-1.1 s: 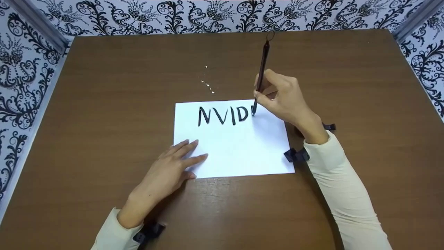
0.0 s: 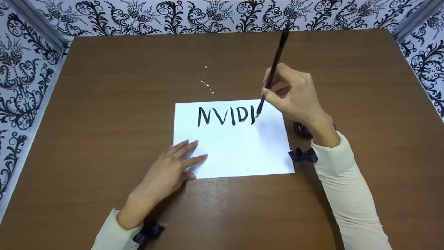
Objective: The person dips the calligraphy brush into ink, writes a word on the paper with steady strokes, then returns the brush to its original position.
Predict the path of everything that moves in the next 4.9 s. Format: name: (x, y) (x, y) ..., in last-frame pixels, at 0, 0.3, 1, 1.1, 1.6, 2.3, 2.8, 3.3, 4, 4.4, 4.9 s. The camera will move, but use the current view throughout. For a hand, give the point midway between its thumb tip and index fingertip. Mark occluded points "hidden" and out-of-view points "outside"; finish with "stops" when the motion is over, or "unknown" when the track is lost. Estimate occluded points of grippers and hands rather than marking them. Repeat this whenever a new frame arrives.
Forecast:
dark calligraphy brush: (273, 69) (274, 69) (274, 70) (273, 70) (270, 73) (264, 77) (261, 81) (265, 78) (276, 70) stops
right hand: (267, 87) (269, 83) (270, 81) (269, 82) (267, 84) (262, 91) (260, 95) (262, 93) (271, 81) stops

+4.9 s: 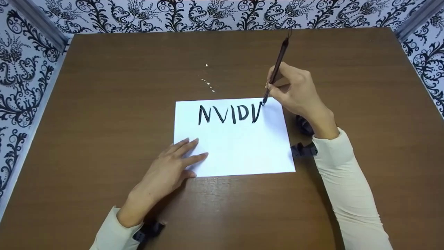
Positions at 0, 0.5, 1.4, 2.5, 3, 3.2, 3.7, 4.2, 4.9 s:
dark calligraphy brush: (276, 70) (276, 71) (277, 75) (276, 72) (276, 73) (276, 73) (278, 72) (283, 69) (334, 54)
right hand: (272, 83) (273, 85) (275, 89) (270, 86) (271, 87) (272, 86) (274, 86) (279, 82) (322, 61)

